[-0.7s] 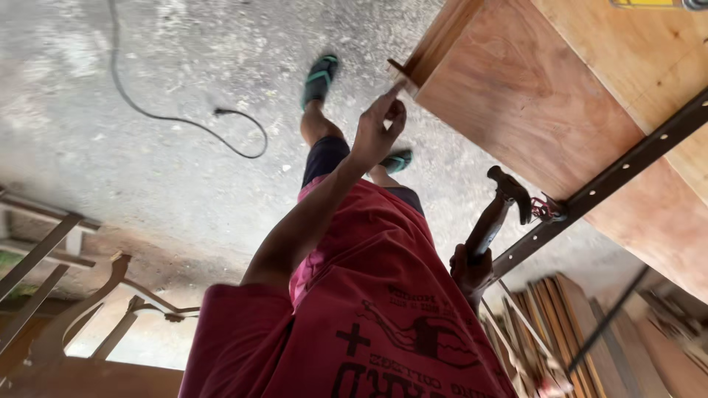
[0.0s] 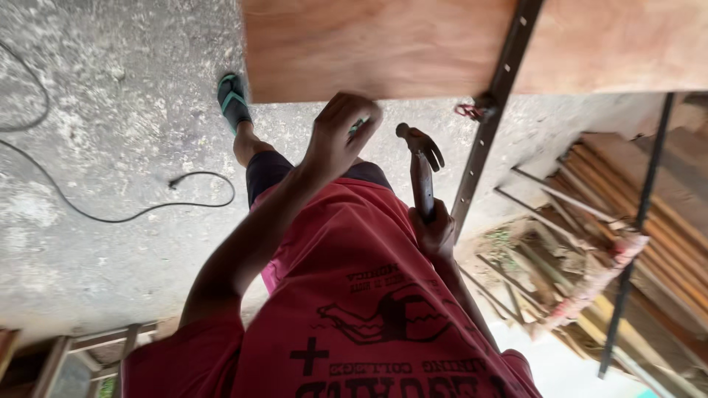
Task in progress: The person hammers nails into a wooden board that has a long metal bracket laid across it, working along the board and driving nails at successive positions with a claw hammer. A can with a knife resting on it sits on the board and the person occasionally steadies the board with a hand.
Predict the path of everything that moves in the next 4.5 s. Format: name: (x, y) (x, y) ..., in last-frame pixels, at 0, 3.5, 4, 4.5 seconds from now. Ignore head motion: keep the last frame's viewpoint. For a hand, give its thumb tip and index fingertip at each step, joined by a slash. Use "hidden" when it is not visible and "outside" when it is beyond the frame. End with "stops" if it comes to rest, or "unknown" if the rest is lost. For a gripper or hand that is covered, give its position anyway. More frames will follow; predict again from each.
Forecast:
claw hammer with wooden handle: (421, 175) (478, 139) (496, 144) (477, 144)
right hand: (415, 208)/(426, 206) (467, 181)/(471, 173) (478, 181)/(480, 179) (462, 187)/(460, 180)

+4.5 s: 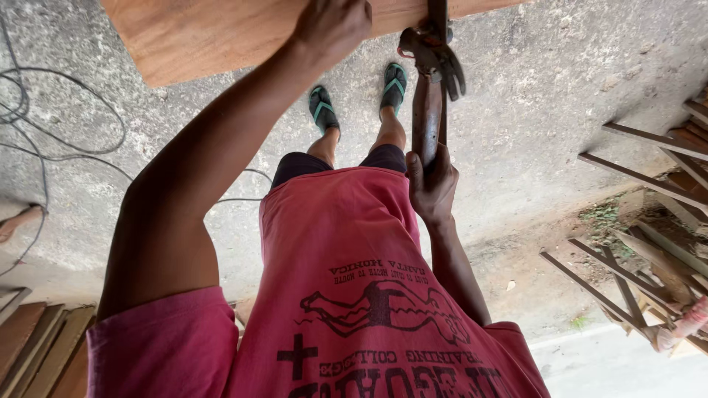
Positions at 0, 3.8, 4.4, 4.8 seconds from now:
claw hammer with wooden handle: (429, 97) (413, 84) (432, 124) (397, 128)
right hand: (412, 154)/(423, 146) (409, 133)/(423, 133) (404, 158)/(408, 148) (405, 164)/(375, 174)

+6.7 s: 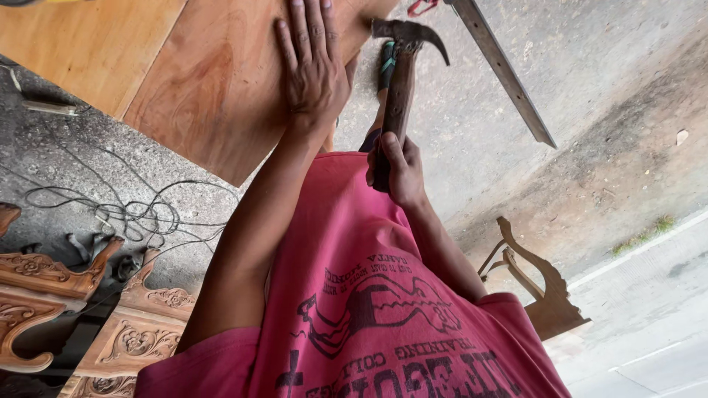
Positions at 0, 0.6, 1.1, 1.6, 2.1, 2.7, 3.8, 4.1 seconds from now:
claw hammer with wooden handle: (399, 93) (415, 82) (420, 75) (455, 105) (424, 92) (404, 73) (431, 56) (442, 25)
right hand: (397, 134)/(383, 147) (403, 130)/(421, 125) (407, 130)/(424, 129) (419, 151)/(428, 145) (402, 139)/(415, 140) (401, 125)/(419, 123) (446, 102)/(464, 103) (453, 76)/(469, 73)

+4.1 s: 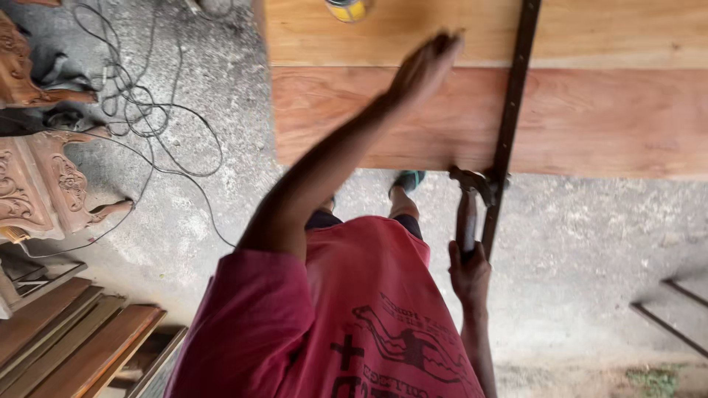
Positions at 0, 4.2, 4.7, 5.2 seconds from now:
claw hammer with wooden handle: (468, 210) (330, 201) (372, 229) (355, 223)
small metal nail: (459, 32) hidden (344, 155) hidden
right hand: (451, 241)/(459, 249) (322, 235)/(341, 235) (339, 258)/(351, 256) (326, 261)/(342, 264)

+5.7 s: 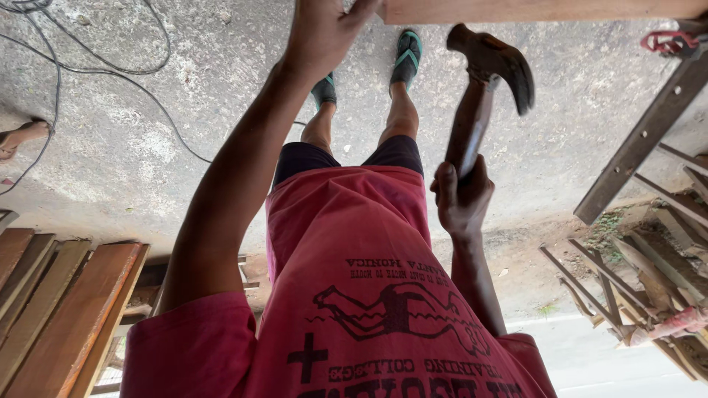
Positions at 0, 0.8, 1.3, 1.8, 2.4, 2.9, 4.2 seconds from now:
claw hammer with wooden handle: (476, 102) outside hidden hidden outside (506, 47) (439, 86)
left hand: outside/(366, 2) (293, 57)/(293, 59) outside outside (338, 74)/(331, 63) (396, 21)/outside (402, 17)/outside
right hand: (446, 162)/(450, 162) outside unknown

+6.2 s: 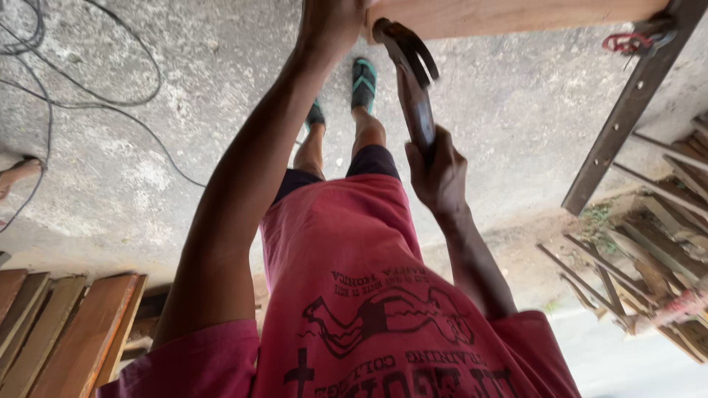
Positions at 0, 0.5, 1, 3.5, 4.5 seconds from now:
claw hammer with wooden handle: (413, 94) (440, 120) (502, 57) (420, 30) (454, 1)
right hand: (413, 147)/(431, 134) (418, 146)/(438, 137) (517, 101)/(510, 97) (436, 113)/(453, 45) (501, 24)/outside

